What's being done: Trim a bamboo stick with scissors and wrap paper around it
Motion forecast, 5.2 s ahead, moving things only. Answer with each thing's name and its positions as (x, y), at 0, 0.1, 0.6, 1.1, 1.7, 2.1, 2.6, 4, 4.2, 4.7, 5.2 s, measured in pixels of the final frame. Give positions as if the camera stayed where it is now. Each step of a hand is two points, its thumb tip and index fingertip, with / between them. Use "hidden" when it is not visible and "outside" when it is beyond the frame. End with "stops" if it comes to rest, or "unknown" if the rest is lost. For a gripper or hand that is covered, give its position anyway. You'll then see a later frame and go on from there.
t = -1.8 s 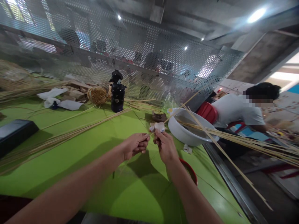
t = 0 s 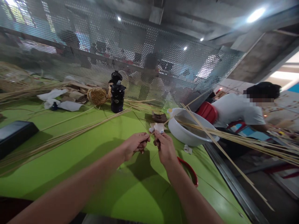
right hand: (155, 131)/(155, 137) (156, 131)/(155, 134) (157, 130)/(158, 136) (157, 130)/(155, 137) (157, 130)/(157, 137) (156, 131)/(157, 138) (160, 129)/(159, 136) (156, 131)/(156, 136) (157, 130)/(157, 136) (154, 132)/(154, 138) (154, 131)/(154, 137)

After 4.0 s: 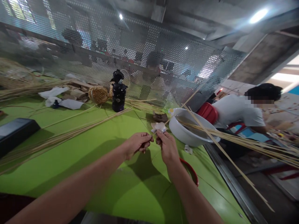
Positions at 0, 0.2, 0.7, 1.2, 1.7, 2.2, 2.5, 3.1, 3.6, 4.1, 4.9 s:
thin bamboo stick: (158, 130) (158, 131) (156, 130) (156, 131) (157, 130) (157, 131) (159, 131) (158, 128) (158, 131) (158, 128) (147, 116)
small white folded paper: (159, 128) (162, 127) (157, 129) (158, 128) (156, 129) (157, 129) (163, 127) (156, 129) (161, 127) (156, 128) (145, 138)
left hand: (153, 137)/(152, 142) (153, 138)/(151, 143) (152, 137)/(150, 142) (152, 138)/(151, 143) (153, 137)/(151, 142) (152, 137)/(151, 143) (154, 138)/(152, 144) (152, 137)/(151, 142) (154, 138)/(152, 144) (152, 137)/(151, 142) (148, 126)/(149, 131)
right hand: (157, 130)/(157, 136) (158, 130)/(158, 136) (155, 131)/(155, 138) (156, 131)/(155, 136) (154, 132)/(154, 139) (156, 131)/(154, 136) (159, 130)/(157, 133) (154, 132)/(154, 139) (158, 130)/(157, 136) (155, 131)/(155, 138) (144, 140)/(144, 148)

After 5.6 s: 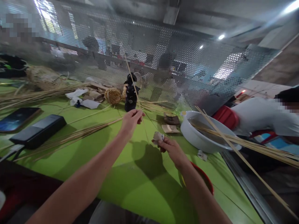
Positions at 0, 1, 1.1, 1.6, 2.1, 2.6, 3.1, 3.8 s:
thin bamboo stick: (138, 101) (141, 107) (139, 104) (137, 99) (164, 102) (155, 116) (155, 108) (149, 102)
small white folded paper: (158, 138) (151, 146) (150, 145) (159, 139) (157, 139) stops
left hand: (143, 111)/(144, 116) (148, 116)/(149, 122) (145, 113)/(146, 119) (143, 111)/(142, 116) (160, 129)/(158, 134) (157, 127)/(155, 131) (156, 128)/(153, 131) (156, 127)/(152, 129)
right hand: (157, 141)/(154, 144) (152, 141)/(153, 152) (151, 142)/(152, 152) (159, 138)/(158, 145) (158, 137)/(157, 144) (161, 136)/(156, 143) (158, 137)/(154, 145) (158, 138)/(155, 147)

